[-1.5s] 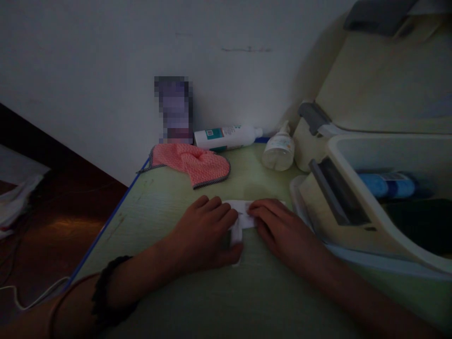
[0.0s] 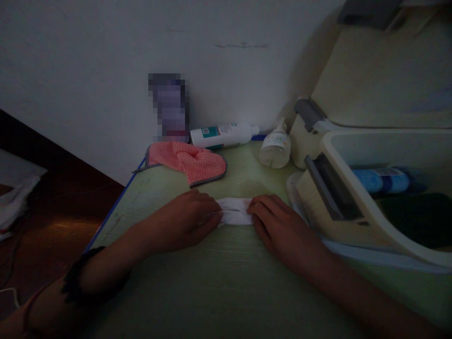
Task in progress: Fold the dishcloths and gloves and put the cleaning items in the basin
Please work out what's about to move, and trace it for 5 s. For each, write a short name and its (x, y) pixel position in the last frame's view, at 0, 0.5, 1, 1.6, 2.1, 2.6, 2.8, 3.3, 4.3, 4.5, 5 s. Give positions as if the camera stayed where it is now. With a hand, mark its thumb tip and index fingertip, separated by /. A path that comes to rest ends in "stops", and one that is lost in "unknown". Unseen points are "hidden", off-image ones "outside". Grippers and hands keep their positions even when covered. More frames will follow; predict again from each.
white fabric glove: (232, 211) (231, 210) (232, 210) (236, 210) (236, 210) (235, 202) (235, 203) (232, 204) (231, 224) (231, 223) (231, 219)
left hand: (222, 217)/(216, 225) (220, 216)/(214, 216) (219, 225)/(215, 225) (228, 212)/(228, 208) (227, 209)/(234, 204) (225, 205)/(230, 191) (226, 203)/(230, 195) (220, 199)/(226, 194) (224, 218)/(220, 212) (224, 214)/(220, 211) (224, 208)/(220, 210)
right hand: (255, 217)/(247, 215) (257, 217)/(242, 202) (257, 219)/(242, 203) (255, 218)/(241, 202) (251, 214)/(243, 197) (251, 210)/(246, 188) (250, 210)/(243, 189) (251, 209)/(246, 191) (250, 217)/(246, 214) (249, 217)/(246, 214) (252, 209)/(246, 209)

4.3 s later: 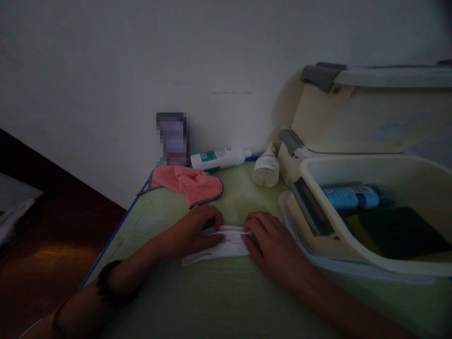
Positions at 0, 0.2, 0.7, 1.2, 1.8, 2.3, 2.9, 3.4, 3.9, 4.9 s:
white fabric glove: (229, 243) (229, 243) (229, 239) (229, 238) (231, 233) (219, 248) (227, 267) (227, 274) (228, 279) (226, 279)
left hand: (222, 237)/(218, 232) (222, 234)/(218, 230) (222, 228)/(218, 229) (219, 224)/(224, 219) (220, 236)/(225, 228) (220, 229)/(227, 222) (221, 224)/(224, 217) (222, 233)/(227, 233) (227, 236)/(229, 228) (233, 243)/(232, 231)
right hand: (246, 236)/(242, 233) (246, 236)/(243, 233) (248, 228)/(243, 228) (245, 232)/(243, 232) (252, 240)/(248, 238) (245, 236)/(236, 216) (243, 240)/(236, 226) (244, 239)/(235, 230) (242, 235)/(241, 237) (239, 234)/(237, 226)

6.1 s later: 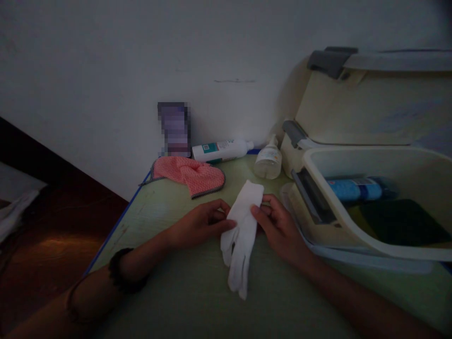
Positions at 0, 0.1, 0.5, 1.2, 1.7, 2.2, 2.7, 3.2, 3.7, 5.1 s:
white fabric glove: (242, 231) (242, 229) (236, 234) (232, 231) (227, 239) (224, 232) (225, 229) (227, 227) (231, 230) (233, 229)
left hand: (236, 228)/(231, 224) (235, 223)/(231, 221) (233, 222)/(233, 220) (233, 231)/(232, 219) (228, 219)/(233, 220) (225, 209)/(228, 213) (226, 208)/(230, 215) (224, 206)/(229, 211) (230, 212)/(229, 209) (229, 243)/(234, 207)
right hand: (250, 211)/(248, 206) (246, 218)/(245, 205) (251, 221)/(236, 217) (246, 224)/(243, 209) (243, 239)/(224, 234) (241, 238)/(220, 228) (240, 239)/(220, 231) (242, 238)/(225, 227) (244, 217)/(244, 202) (238, 229)/(243, 213)

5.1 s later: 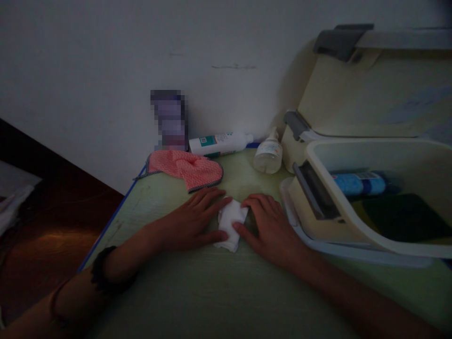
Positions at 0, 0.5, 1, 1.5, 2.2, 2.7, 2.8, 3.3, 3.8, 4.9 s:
white fabric glove: (231, 224) (231, 225) (229, 236) (228, 237) (227, 240) (225, 243) (224, 243) (225, 249) (225, 252) (221, 251)
left hand: (227, 238)/(232, 202) (226, 242)/(232, 201) (225, 237)/(231, 203) (228, 221)/(228, 216) (226, 220)/(228, 220) (225, 219)/(226, 220) (225, 220)/(226, 221) (226, 225)/(225, 223) (225, 232)/(226, 231) (224, 228)/(226, 231)
right hand: (237, 224)/(241, 208) (241, 217)/(239, 210) (241, 219)/(242, 214) (245, 214)/(241, 211) (244, 217)/(238, 211) (239, 228)/(235, 211) (239, 226)/(233, 213) (239, 225)/(234, 224) (240, 229)/(239, 229) (233, 236)/(236, 233)

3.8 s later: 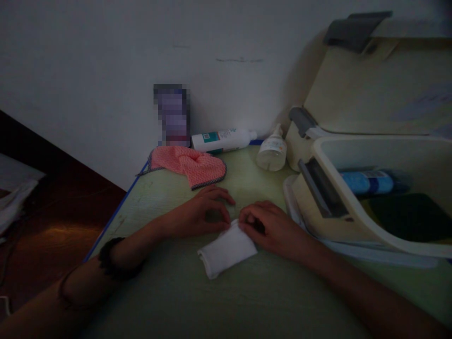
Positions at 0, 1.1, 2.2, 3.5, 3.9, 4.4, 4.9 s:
white fabric glove: (227, 249) (224, 247) (220, 237) (226, 237) stops
left hand: (228, 228)/(229, 228) (227, 225)/(229, 228) (226, 216)/(228, 220) (213, 247)/(218, 235) (214, 226)/(216, 222) (211, 227)/(212, 229) (207, 234)/(207, 231)
right hand: (243, 226)/(242, 226) (236, 232)/(239, 230) (234, 249)/(228, 245) (240, 228)/(237, 223) (242, 223)/(239, 225) (241, 222)/(242, 226) (241, 221)/(244, 225)

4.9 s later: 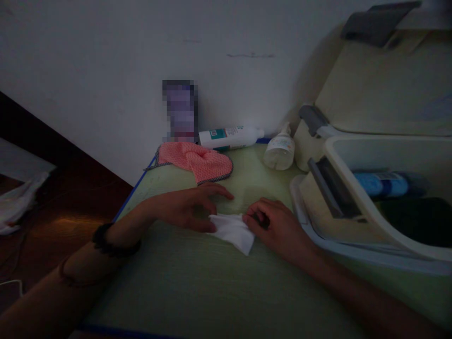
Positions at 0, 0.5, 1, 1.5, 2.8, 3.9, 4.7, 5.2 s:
white fabric glove: (232, 231) (233, 226) (231, 223) (228, 222) (236, 216) (239, 225) (242, 227) (242, 220)
pink cleaning mitt with gray trim: (196, 159) (196, 159) (196, 159) (196, 159) (196, 156) (215, 164) stops
left hand: (213, 229)/(213, 226) (213, 218)/(217, 217) (219, 206)/(218, 213) (218, 206)/(214, 211) (218, 188)/(213, 166) (235, 215)/(237, 202) (241, 209)/(237, 205) (242, 210)/(240, 193)
right hand: (246, 218)/(249, 222) (248, 218)/(251, 222) (247, 217)/(248, 215) (237, 245)/(238, 248) (251, 217)/(245, 207) (248, 220)/(248, 206) (250, 212)/(250, 215) (253, 206)/(259, 217)

